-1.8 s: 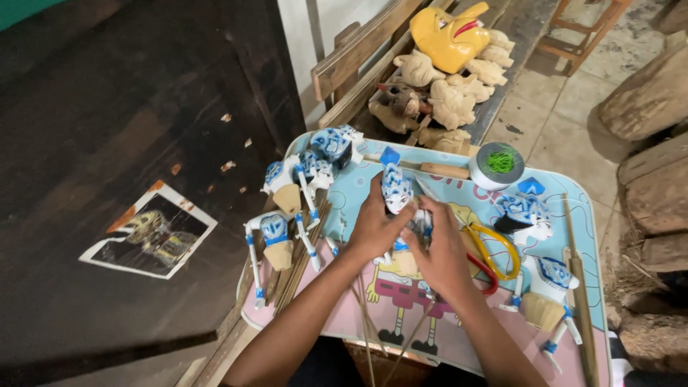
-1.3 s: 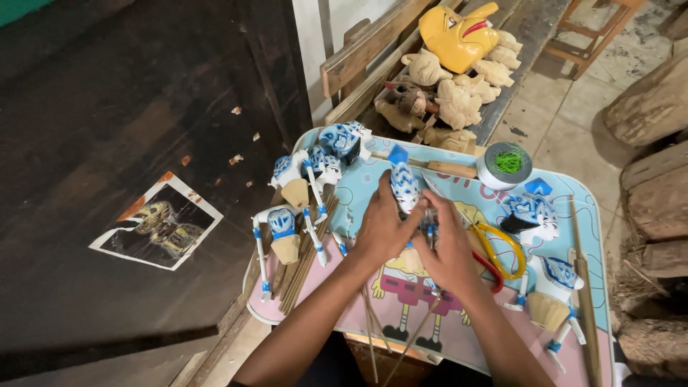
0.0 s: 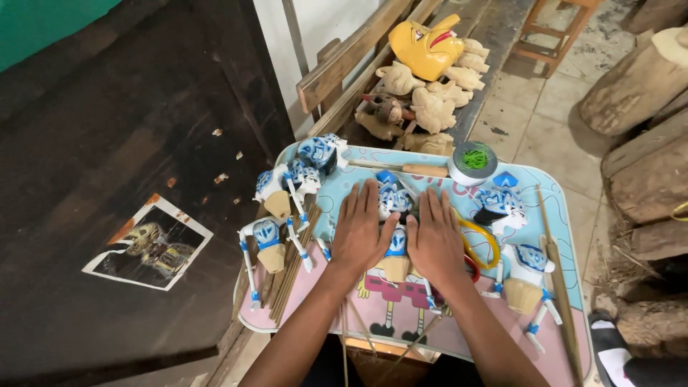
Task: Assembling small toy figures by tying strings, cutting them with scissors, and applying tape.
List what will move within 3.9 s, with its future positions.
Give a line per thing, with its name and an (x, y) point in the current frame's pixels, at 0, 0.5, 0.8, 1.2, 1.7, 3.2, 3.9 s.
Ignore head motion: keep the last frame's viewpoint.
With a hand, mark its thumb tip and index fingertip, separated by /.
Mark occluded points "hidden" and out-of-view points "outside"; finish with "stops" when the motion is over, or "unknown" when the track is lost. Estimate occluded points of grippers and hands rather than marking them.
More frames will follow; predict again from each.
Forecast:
left hand: (398, 216)/(375, 184) (388, 228)/(365, 198) (345, 246)/(321, 214) (275, 263)/(271, 245) (272, 269)/(268, 245) (288, 227)/(263, 187) (290, 218)/(285, 191)
right hand: (409, 218)/(422, 195) (399, 220)/(409, 192) (366, 228)/(370, 195) (300, 260)/(285, 262) (291, 258)/(290, 263) (303, 269)/(300, 274) (311, 272)/(298, 279)

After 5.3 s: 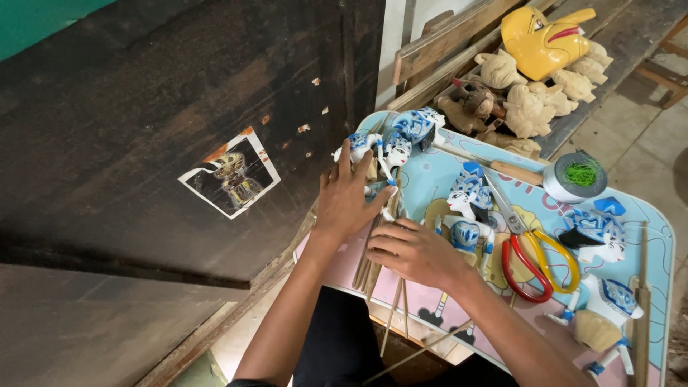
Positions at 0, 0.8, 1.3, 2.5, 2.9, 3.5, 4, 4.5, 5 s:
blue and white crowned puppet head: (469, 190) (469, 190) (469, 190) (476, 189) (483, 193) (487, 179) (472, 152) (468, 145) (468, 145)
blue and white puppet torso with arm rods: (464, 240) (464, 240) (464, 240) (464, 240) (473, 248) (478, 234) (479, 202) (480, 196) (480, 194)
thick tapered wooden rod: (375, 243) (405, 266) (565, 152) (514, 258) (515, 259) (517, 256) (513, 262) (525, 256) (502, 225)
left hand: (392, 191)/(370, 155) (401, 197)/(372, 156) (403, 195)/(373, 148) (484, 204)/(456, 174) (481, 264)/(476, 210) (469, 268)/(486, 216) (475, 234)/(482, 181) (469, 228)/(483, 174) (471, 231)/(481, 171)
right hand: (379, 252)/(374, 255) (398, 291)/(383, 283) (578, 143)/(566, 135) (500, 200)/(517, 175) (507, 200)/(521, 178) (509, 195)/(529, 178) (511, 206)/(513, 189) (550, 206)/(524, 189) (531, 210)/(541, 180)

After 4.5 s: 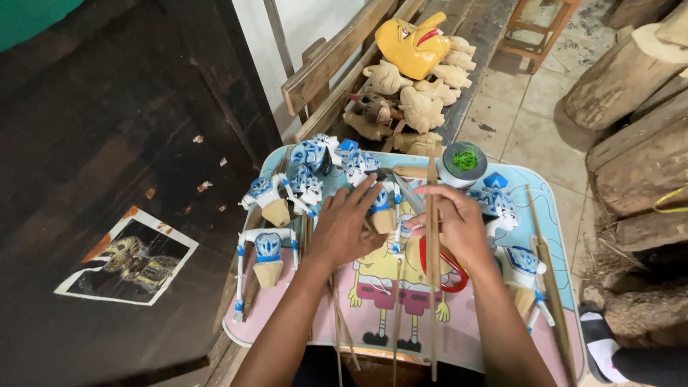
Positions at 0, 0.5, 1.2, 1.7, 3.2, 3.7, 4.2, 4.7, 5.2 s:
thick tapered wooden rod: (433, 253) (408, 229) (380, 203) (383, 235) (406, 296) (423, 321) (431, 321) (423, 316) (416, 309)
left hand: (382, 240)/(380, 186) (385, 243)/(376, 184) (369, 203)/(372, 191) (375, 222)/(382, 186) (377, 240)/(376, 187) (377, 234)/(374, 185) (378, 227)/(369, 183) (382, 233)/(373, 185) (383, 236)/(375, 183)
right hand: (439, 201)/(415, 192) (426, 209)/(427, 179) (409, 226)/(419, 213) (380, 223)/(374, 203) (396, 260)/(399, 237) (409, 294)/(400, 271) (422, 310)/(412, 297) (406, 289)/(398, 277) (405, 263)/(396, 254)

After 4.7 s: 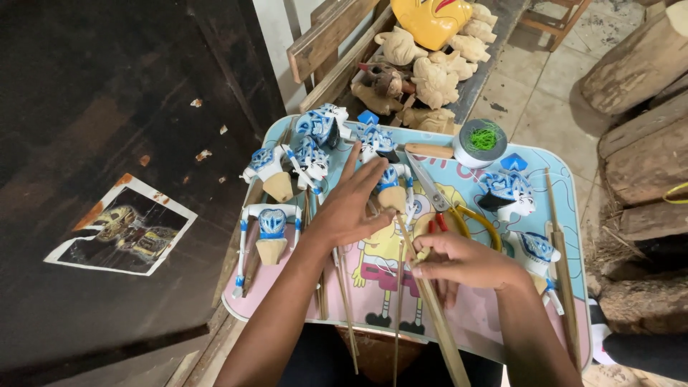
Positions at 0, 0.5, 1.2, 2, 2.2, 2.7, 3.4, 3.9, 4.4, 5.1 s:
blue and white crowned puppet head: (374, 137) (374, 137) (375, 138) (372, 135) (373, 136) (372, 136) (368, 129) (369, 128) (352, 132) (353, 129)
blue and white puppet torso with arm rods: (390, 185) (391, 187) (393, 192) (395, 183) (395, 184) (401, 189) (399, 195) (393, 201) (391, 203) (396, 197)
thick tapered wooden rod: (432, 301) (424, 293) (415, 289) (427, 279) (428, 279) (438, 282) (434, 287) (437, 292) stops
left hand: (394, 213)/(386, 162) (395, 217)/(388, 160) (368, 174)/(376, 144) (366, 166)/(380, 139) (368, 166)/(381, 138) (371, 159)/(383, 134) (365, 155)/(359, 116) (360, 158)/(354, 123) (362, 148)/(342, 132) (367, 137)/(328, 133)
right hand: (416, 272)/(407, 259) (416, 245)/(406, 235) (406, 247)/(402, 234) (408, 243)/(414, 212) (406, 225)/(414, 202) (409, 210)/(408, 210) (404, 220)/(400, 215) (402, 227)/(403, 209) (396, 231)/(397, 215) (400, 215)/(397, 216)

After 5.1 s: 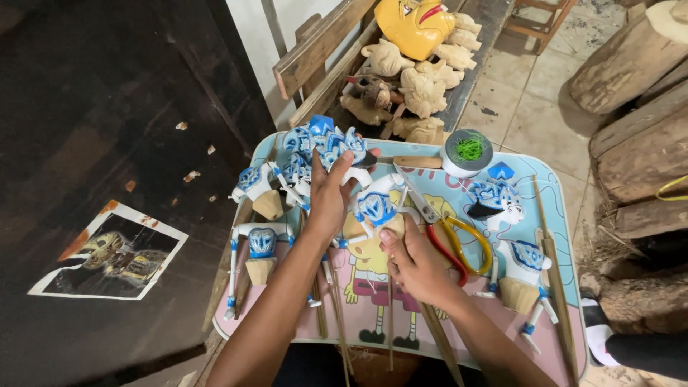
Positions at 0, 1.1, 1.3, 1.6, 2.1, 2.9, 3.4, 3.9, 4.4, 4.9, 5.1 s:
blue and white crowned puppet head: (337, 145) (316, 143) (314, 140) (315, 142) (314, 146) (317, 144) (319, 147) (331, 153) (335, 151) (353, 137) (350, 132)
blue and white puppet torso with arm rods: (381, 213) (364, 210) (366, 208) (367, 211) (365, 215) (364, 212) (365, 212) (371, 212) (369, 204) (377, 199) (376, 199)
thick tapered wooden rod: (427, 309) (417, 298) (425, 298) (423, 302) (423, 307) (421, 306) (422, 307) (423, 302) (414, 300) (408, 300) (407, 302)
left hand: (350, 153)/(314, 149) (329, 143)/(296, 148) (337, 139)/(297, 144) (337, 142)/(302, 143) (328, 149)/(294, 149) (319, 143)/(297, 145) (319, 144)/(295, 149) (327, 154)/(308, 152) (347, 147)/(319, 146) (342, 160)/(338, 149) (346, 174)/(351, 162)
right hand: (388, 229)/(385, 230) (386, 251)/(380, 266) (386, 244)/(387, 264) (384, 251)/(384, 261) (376, 254)/(383, 271) (381, 244)/(387, 273) (381, 249)/(385, 271) (383, 234)/(377, 234) (382, 219)/(371, 240) (392, 217)/(372, 232) (393, 215)/(369, 235)

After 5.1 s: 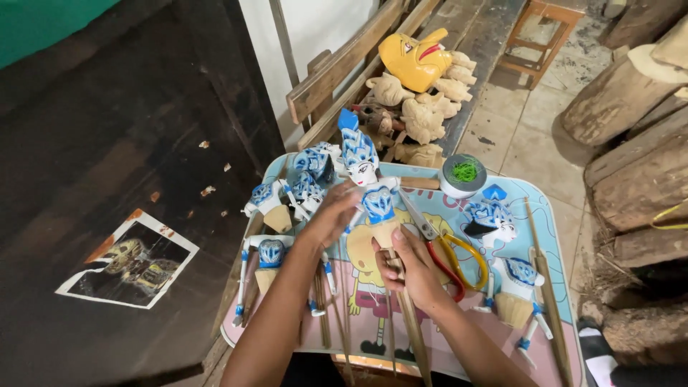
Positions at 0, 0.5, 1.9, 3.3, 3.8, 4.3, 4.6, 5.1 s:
blue and white crowned puppet head: (358, 152) (358, 142) (320, 158) (320, 171) stops
blue and white puppet torso with arm rods: (380, 213) (376, 197) (332, 202) (339, 218) (337, 217) (334, 223) stops
thick tapered wooden rod: (407, 306) (402, 299) (368, 308) (357, 314) (357, 314) (337, 332) stops
left hand: (352, 191)/(356, 181) (388, 210)/(381, 217) (351, 213)/(336, 211) (336, 240)/(326, 217) (344, 266)/(337, 248) (355, 281)/(341, 245) stops
right hand: (395, 227)/(372, 246) (389, 216)/(372, 232) (346, 232)/(346, 215) (356, 251)/(354, 239) (360, 260)/(362, 258) (365, 267)/(356, 268) (383, 254)/(385, 254) (388, 232)/(382, 228)

